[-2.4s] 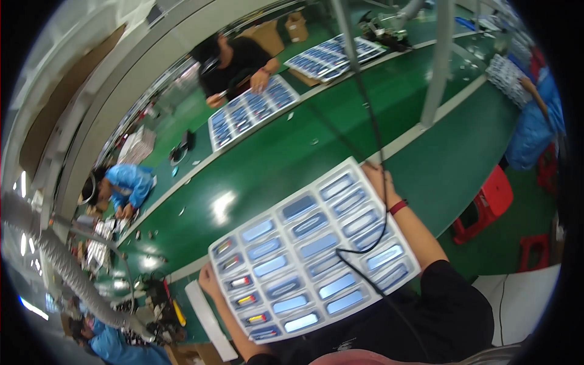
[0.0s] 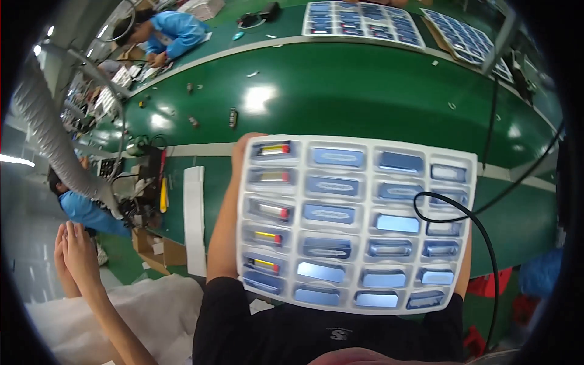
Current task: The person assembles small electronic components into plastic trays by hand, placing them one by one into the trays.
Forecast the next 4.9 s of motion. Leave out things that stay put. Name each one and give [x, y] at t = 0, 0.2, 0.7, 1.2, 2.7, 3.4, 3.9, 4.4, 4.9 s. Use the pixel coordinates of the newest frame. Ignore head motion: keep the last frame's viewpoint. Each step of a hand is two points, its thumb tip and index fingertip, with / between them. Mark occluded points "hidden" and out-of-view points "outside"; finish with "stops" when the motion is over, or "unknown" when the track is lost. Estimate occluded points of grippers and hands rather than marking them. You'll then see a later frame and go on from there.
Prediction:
white plastic compartment tray: [354, 225] [357, 225] [367, 226] stops
battery module with red cap: [233, 118] [233, 118] [270, 86] [435, 121] [390, 151] [397, 145] [394, 146] [398, 152] [383, 144]
blue plastic shell: [337, 157] [337, 157] [337, 157] [337, 157] [382, 130] [392, 140] [389, 143] [395, 150] [394, 146]
left hand: [258, 141]/[264, 138] [245, 129]/[236, 120] [262, 97]/[266, 84] [356, 144]/[353, 119] [358, 134]/[382, 123] [365, 138]/[393, 123] [378, 169]/[393, 127] [383, 181]/[398, 133] [380, 154]/[389, 130]
right hand: [414, 141]/[413, 146] [424, 142]/[420, 145] [496, 161]/[490, 154] [434, 111]/[420, 93] [413, 153]/[414, 137] [418, 144]/[418, 130] [415, 147]/[416, 134] [419, 154]/[424, 139] [415, 161]/[413, 134]

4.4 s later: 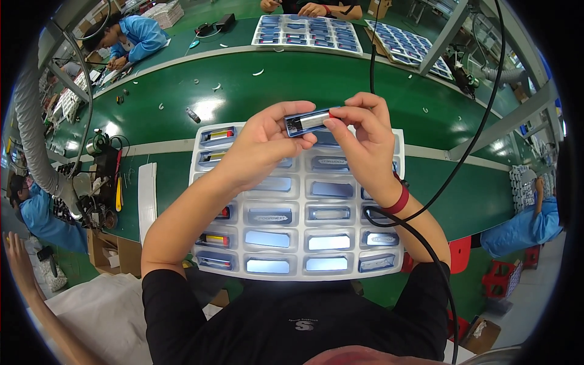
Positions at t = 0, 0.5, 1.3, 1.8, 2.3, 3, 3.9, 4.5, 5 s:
battery module with red cap: [310, 121] [299, 119] [285, 115] [274, 137] [268, 139] stops
battery module with red cap: [193, 115] [193, 115] [213, 113] [217, 112] [269, 109] [307, 129] [294, 130] hidden hidden
blue plastic shell: [309, 121] [309, 118] [287, 112] [274, 137] [269, 139] stops
blue plastic shell: [278, 160] [278, 160] [278, 160] [278, 160] [278, 160] [276, 157] [292, 130] [301, 142] [279, 134]
left hand: [300, 147]/[312, 109] [297, 127]/[306, 108] [260, 105]/[267, 88] [215, 117]/[219, 109] [257, 103]/[262, 106] [264, 161]/[265, 147] [296, 145]/[299, 116] [281, 150]/[297, 127] [267, 147]/[279, 124]
right hand: [332, 123]/[333, 109] [330, 129]/[325, 107] [307, 115]/[302, 103] [291, 136]/[291, 129] [279, 129]/[274, 103] [326, 126]/[319, 114] [315, 129]/[314, 118] [317, 148]/[312, 130] [305, 142]/[300, 124]

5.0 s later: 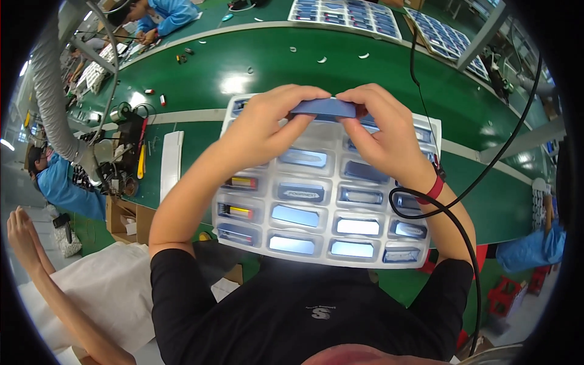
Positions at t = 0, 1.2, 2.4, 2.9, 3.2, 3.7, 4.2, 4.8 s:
battery module with red cap: [163, 99] [308, 71] [359, 126] [332, 131] [329, 131] [334, 128] [342, 128] [325, 144]
blue plastic shell: [323, 109] [313, 135] stops
blue plastic shell: [304, 158] [304, 158] [310, 145] [327, 130] [327, 129] [332, 127] [338, 126] [345, 135]
left hand: [307, 122]/[322, 98] [299, 126]/[312, 84] [302, 158]/[298, 144] [327, 146]/[329, 116] [327, 145]/[333, 108] [333, 146]/[337, 110] [322, 135]/[336, 111] [321, 144]/[339, 122]
right hand: [348, 121]/[345, 101] [312, 94]/[306, 76] [376, 128]/[368, 112] [353, 131]/[354, 117] [353, 133]/[353, 120] [354, 131]/[354, 118] [349, 137]/[351, 105] [358, 144]/[355, 122]

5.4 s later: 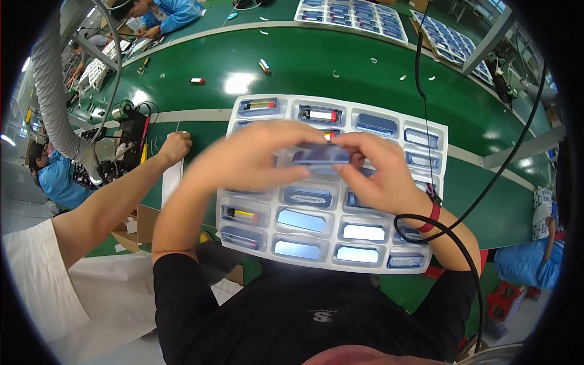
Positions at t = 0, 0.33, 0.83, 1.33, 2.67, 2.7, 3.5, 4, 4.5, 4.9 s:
battery module with red cap: [265, 67] [265, 67] [271, 58] [366, 94] [335, 156] [335, 155] [338, 146] [339, 148] [342, 149] [340, 156]
blue plastic shell: [321, 157] [308, 169] [320, 169] stops
blue plastic shell: [308, 197] [308, 197] [308, 197] [308, 197] [322, 155] [324, 153] [336, 145] [338, 149] [339, 150] [334, 156]
left hand: [299, 154]/[317, 130] [263, 66]/[268, 56] [267, 68]/[274, 58] [334, 143]/[357, 105] [324, 166]/[335, 137] [327, 164]/[338, 136] [336, 165]/[345, 128] [333, 172]/[341, 130] [334, 176]/[342, 132] [334, 182]/[340, 138]
right hand: [342, 165]/[339, 150] [329, 170]/[331, 163] [356, 147]/[355, 141] [362, 106]/[335, 84] [355, 167]/[358, 156] [352, 165]/[356, 155] [365, 153]/[360, 145] [367, 154]/[363, 141] [368, 154]/[366, 142] [366, 162]/[367, 143]

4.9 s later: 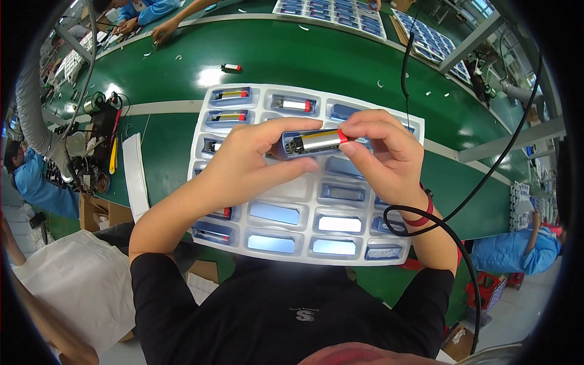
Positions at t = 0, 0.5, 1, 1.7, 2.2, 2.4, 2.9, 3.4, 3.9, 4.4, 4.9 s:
battery module with red cap: [318, 141] [316, 141] [318, 137] [320, 135] [315, 130] [310, 143] [299, 171] [288, 197] [285, 189] stops
battery module with red cap: [231, 68] [231, 68] [231, 68] [231, 68] [231, 68] [231, 68] [231, 68] [231, 68] [292, 66] [360, 141] [349, 158]
blue plastic shell: [310, 143] [313, 139] [313, 129] [317, 135] [313, 127] [317, 133] [312, 141] [290, 196] [285, 190] stops
blue plastic shell: [274, 214] [274, 214] [274, 214] [274, 214] [274, 214] [274, 214] [274, 214] [274, 214] [279, 210] [284, 166] [311, 151]
left hand: [311, 169]/[317, 125] [307, 156]/[318, 123] [305, 142]/[318, 116] [318, 153]/[328, 116] [304, 136]/[321, 116] [302, 139]/[314, 108] [285, 144]/[307, 122] [270, 198]/[283, 183] [264, 218]/[267, 204] [275, 170]/[283, 156] [282, 145]/[313, 132]
right hand: [344, 149]/[345, 130] [341, 154]/[346, 127] [342, 151]/[345, 134] [346, 145]/[354, 140] [340, 138]/[347, 109] [340, 146]/[337, 114] [334, 151]/[328, 127] [298, 62]/[294, 61] [306, 71]/[299, 65] [358, 144]/[358, 123] [360, 159]/[361, 145]

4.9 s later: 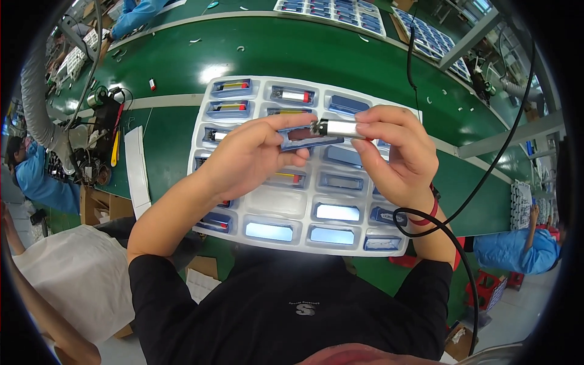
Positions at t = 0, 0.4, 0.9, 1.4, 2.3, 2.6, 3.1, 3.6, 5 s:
battery module with red cap: [339, 128] [305, 138] [304, 133] hidden hidden hidden hidden hidden [282, 205]
battery module with red cap: [152, 85] [152, 85] [152, 85] [152, 85] [152, 85] [152, 85] [152, 85] [209, 76] [337, 141]
blue plastic shell: [308, 138] [310, 139] [305, 133] [308, 135] [281, 159] [274, 132] [279, 140] [286, 196] [283, 206]
left hand: [280, 132]/[310, 121] [282, 117]/[318, 123] [296, 135]/[312, 117] [298, 146]/[311, 118] [261, 169]/[284, 142] [264, 145]/[268, 110] [264, 148]/[275, 120] [215, 84]/[221, 65] [263, 233]/[267, 220]
right hand: [356, 144]/[357, 129] [342, 150]/[338, 140] [332, 144]/[334, 109] [331, 149]/[324, 115] [312, 163]/[300, 144] [306, 140]/[293, 113] [296, 144]/[287, 118] [305, 196]/[301, 186] [343, 151]/[344, 132]

